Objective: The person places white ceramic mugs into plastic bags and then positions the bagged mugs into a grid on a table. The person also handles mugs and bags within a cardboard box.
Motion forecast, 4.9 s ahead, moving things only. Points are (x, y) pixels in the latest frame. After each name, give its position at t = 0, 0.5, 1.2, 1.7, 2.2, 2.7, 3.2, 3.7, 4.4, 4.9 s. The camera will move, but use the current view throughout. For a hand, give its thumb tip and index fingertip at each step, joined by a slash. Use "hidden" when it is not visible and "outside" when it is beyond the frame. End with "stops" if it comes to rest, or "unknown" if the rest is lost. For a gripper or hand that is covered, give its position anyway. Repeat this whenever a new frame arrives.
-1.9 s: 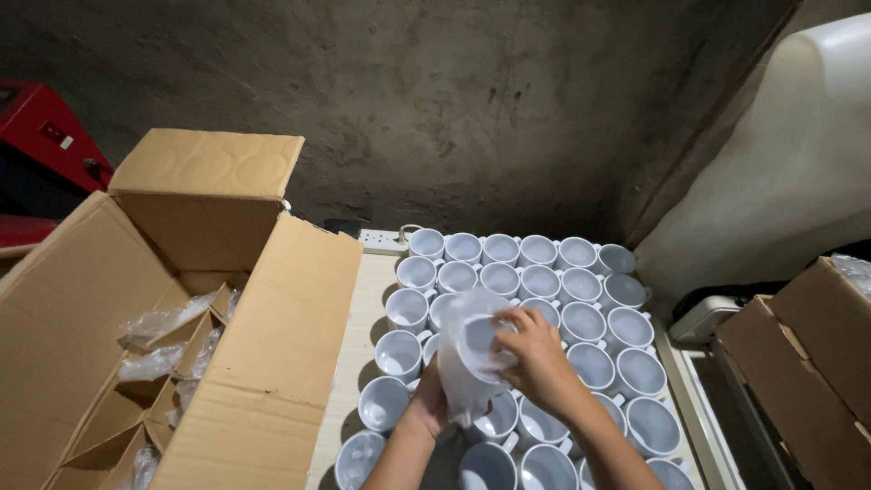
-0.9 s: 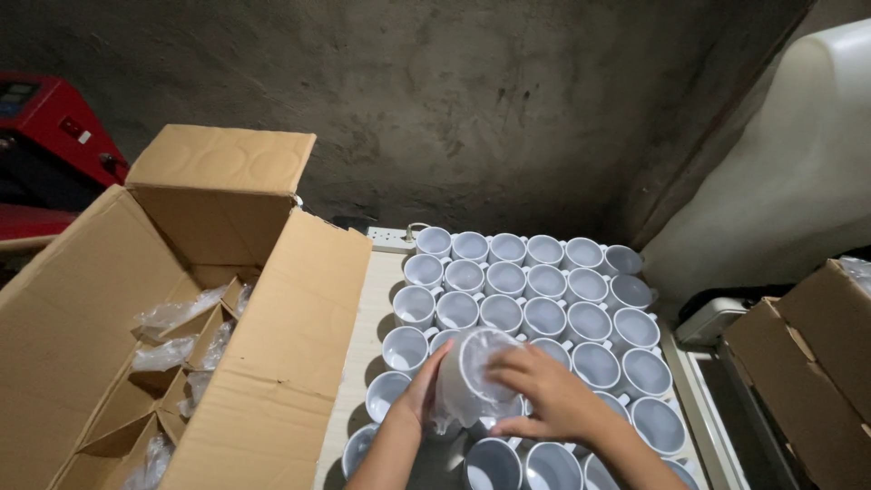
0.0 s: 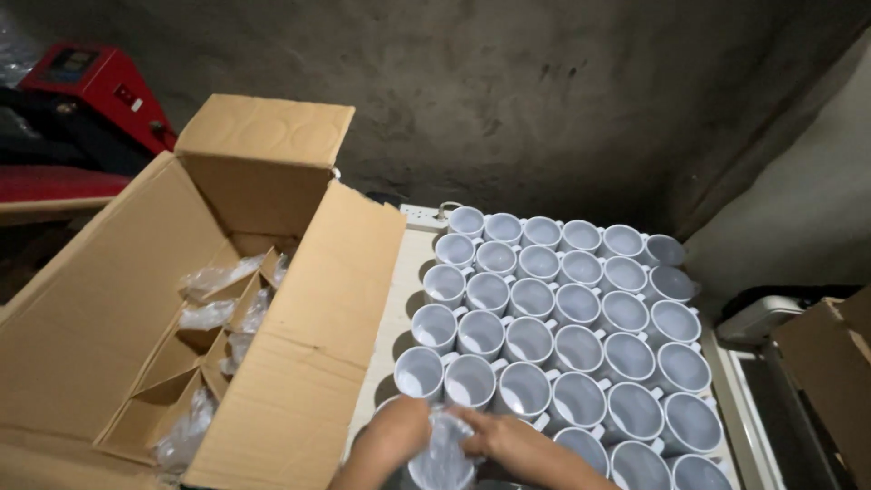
white ceramic mug: (441, 456) (452, 461) (459, 447) (460, 449) (463, 446) (464, 445) (457, 438) (456, 430) hidden hidden
clear plastic bag: (441, 459) (451, 468) (454, 457) (457, 456) (463, 454) (464, 454) (457, 442) (456, 433) hidden hidden
left hand: (421, 427)/(418, 426) (427, 435)/(429, 434) (438, 420)/(438, 420) (452, 413)/(454, 410) (464, 426)/(460, 428) (464, 450)/(457, 437) (472, 479)/(459, 472) (466, 476)/(457, 467) (350, 391)/(341, 361) (223, 326)/(225, 325)
right hand: (481, 452)/(475, 450) (485, 454)/(487, 450) (482, 450)/(475, 437) (484, 465)/(484, 462) (485, 433)/(483, 405) (481, 417)/(486, 413) (493, 434)/(488, 428) (476, 450)/(475, 443) (352, 339)/(333, 325) (211, 322)/(213, 312)

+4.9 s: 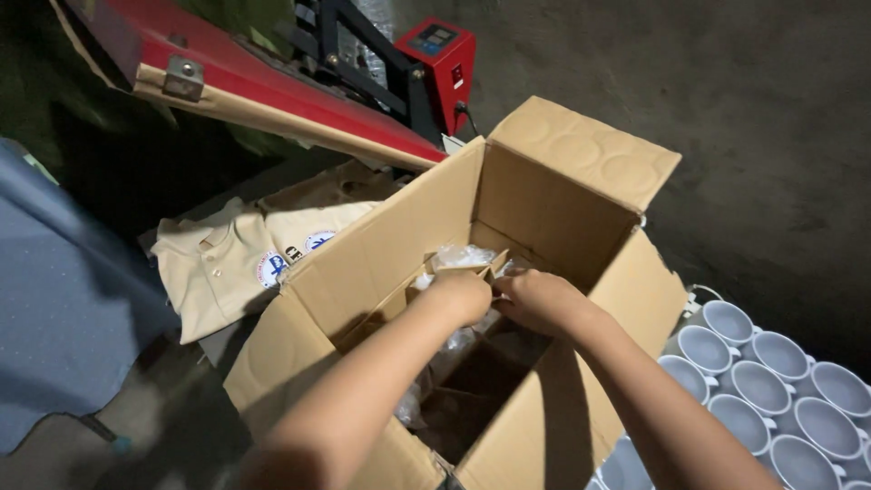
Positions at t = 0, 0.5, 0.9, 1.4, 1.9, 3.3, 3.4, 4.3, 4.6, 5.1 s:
clear plastic bag: (456, 343) (465, 327) (472, 315) (491, 294) (504, 299) (517, 244) (534, 251) (762, 412) (795, 462) outside
left hand: (473, 300)/(470, 298) (472, 329)/(470, 326) (452, 323)/(451, 326) (479, 255)/(482, 259) (484, 249)/(471, 276) (502, 223)/(488, 191) (505, 218)/(500, 190) (724, 404)/(731, 344) (770, 464)/(779, 384) (733, 453)/(750, 445)
right hand: (492, 301)/(491, 291) (501, 314)/(500, 312) (500, 323)/(500, 317) (498, 292)/(511, 270) (528, 255)/(516, 249) (547, 255)/(534, 248) (552, 269)/(538, 261) (826, 466)/(824, 423) outside/(836, 469) outside

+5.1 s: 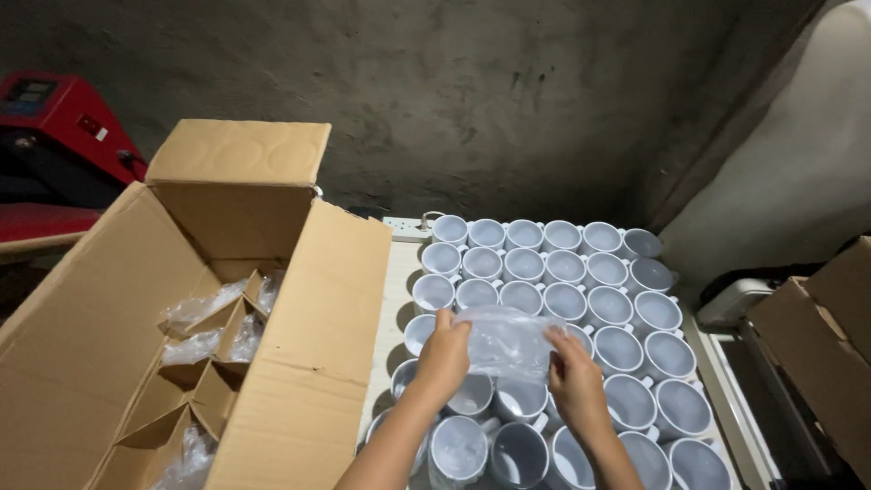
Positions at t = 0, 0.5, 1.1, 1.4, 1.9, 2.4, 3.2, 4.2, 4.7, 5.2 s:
clear plastic bag: (505, 346) (524, 330) (511, 362) (506, 359) (510, 380) (508, 349) (523, 350) (512, 363) (513, 373) (511, 370)
left hand: (461, 339)/(470, 325) (485, 343)/(479, 350) (490, 352)/(485, 351) (476, 332)/(478, 320) (502, 359)/(504, 355) (467, 349)/(467, 332) (512, 387)/(517, 372) (480, 379)/(480, 343) (476, 363)/(477, 349) (476, 374)/(465, 350)
right hand: (554, 356)/(551, 332) (542, 345)/(565, 322) (537, 345)/(536, 328) (538, 350)/(539, 340) (534, 353)/(529, 340) (553, 356)/(549, 337) (545, 353)/(539, 326) (541, 369)/(555, 348) (554, 355)/(546, 354) (573, 371)/(576, 360)

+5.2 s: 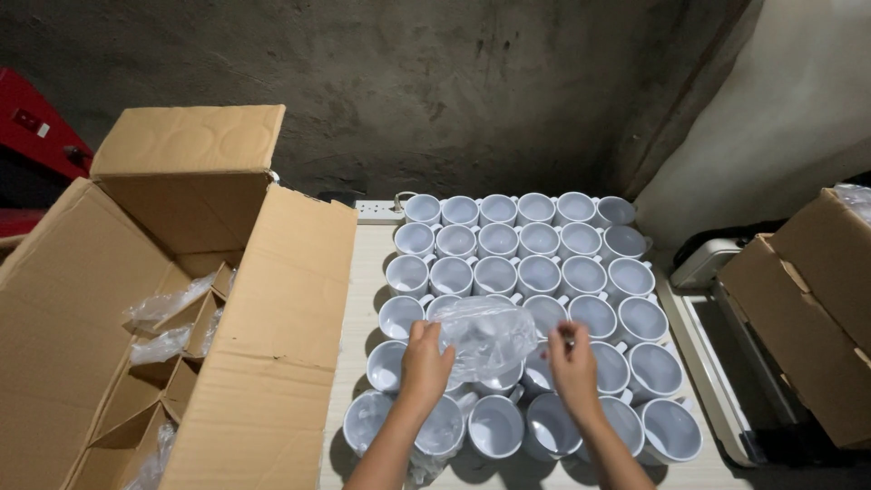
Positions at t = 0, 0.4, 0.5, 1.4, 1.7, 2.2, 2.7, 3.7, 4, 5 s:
white ceramic mug: (495, 426) (496, 425) (495, 425) (497, 436) (522, 426) (540, 374) (513, 358) (490, 358) (486, 362) (491, 372)
left hand: (452, 347)/(440, 325) (456, 346)/(443, 321) (457, 346)/(444, 321) (455, 347)/(444, 321) (450, 344)/(447, 318) (456, 338)/(455, 325) (463, 369)/(483, 321) (480, 370)/(461, 325) (461, 369)/(456, 330) (460, 361)/(461, 325)
right hand: (547, 336)/(551, 325) (504, 412)/(510, 394) (503, 413)/(509, 394) (509, 415)/(502, 397) (544, 395)/(544, 382) (557, 358)/(559, 346) (548, 336)/(545, 336) (509, 349)/(504, 339) (526, 316)/(528, 296) (500, 359)/(518, 332)

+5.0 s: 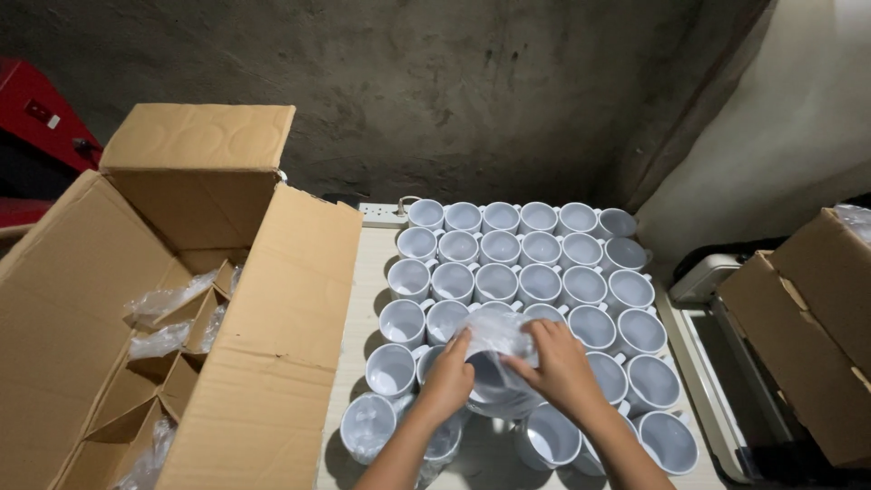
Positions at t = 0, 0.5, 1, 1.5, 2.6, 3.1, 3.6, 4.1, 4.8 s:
white ceramic mug: (495, 373) (506, 361) (514, 369) (510, 384) (510, 383) (498, 418) (490, 424) (494, 427) (499, 432)
clear plastic bag: (498, 357) (507, 369) (517, 369) (512, 384) (510, 372) (503, 416) (493, 424) (497, 427) (499, 440)
left hand: (464, 363)/(466, 327) (486, 337)/(484, 321) (501, 427)/(508, 385) (507, 438)/(492, 411) (505, 421)/(500, 400) (506, 468)/(493, 451) (485, 470)/(482, 463) (483, 465)/(487, 460) (492, 446)/(488, 442)
right hand: (504, 361)/(522, 335) (526, 338)/(534, 336) (525, 353)/(540, 363) (520, 369)/(538, 375) (532, 419)/(526, 410) (526, 453)/(523, 448) (517, 462)/(515, 455) (519, 457)/(517, 453) (507, 424)/(501, 409)

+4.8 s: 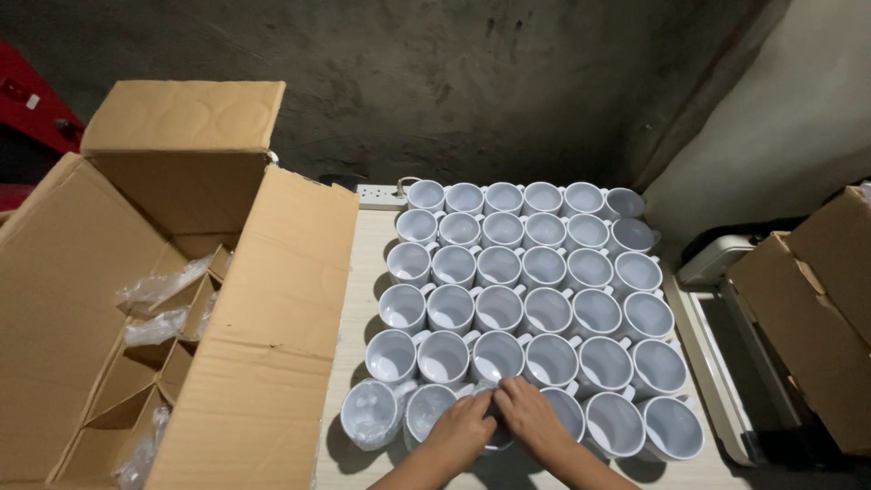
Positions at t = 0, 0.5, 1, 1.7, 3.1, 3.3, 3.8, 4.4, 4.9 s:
white ceramic mug: (495, 419) (498, 418) (455, 414) stops
clear plastic bag: (495, 427) (500, 425) (452, 417) stops
clear plastic bag: (155, 327) (155, 327) (155, 327) hidden (172, 319) (153, 280) (156, 269) (204, 270) (399, 283)
left hand: (488, 433)/(484, 430) (497, 431)/(492, 433) (375, 355)/(360, 335) (181, 340)/(181, 332) (115, 306)/(142, 283) (124, 295)/(96, 225) (95, 264)/(103, 258) (170, 252)/(119, 206) (346, 296)/(334, 258)
right hand: (503, 411)/(498, 397) (516, 426)/(505, 414) (386, 335)/(369, 303) (176, 342)/(157, 331) (181, 295)/(167, 270) (163, 249)/(169, 249) (172, 221)/(172, 233) (239, 257)/(236, 250) (453, 244)/(441, 237)

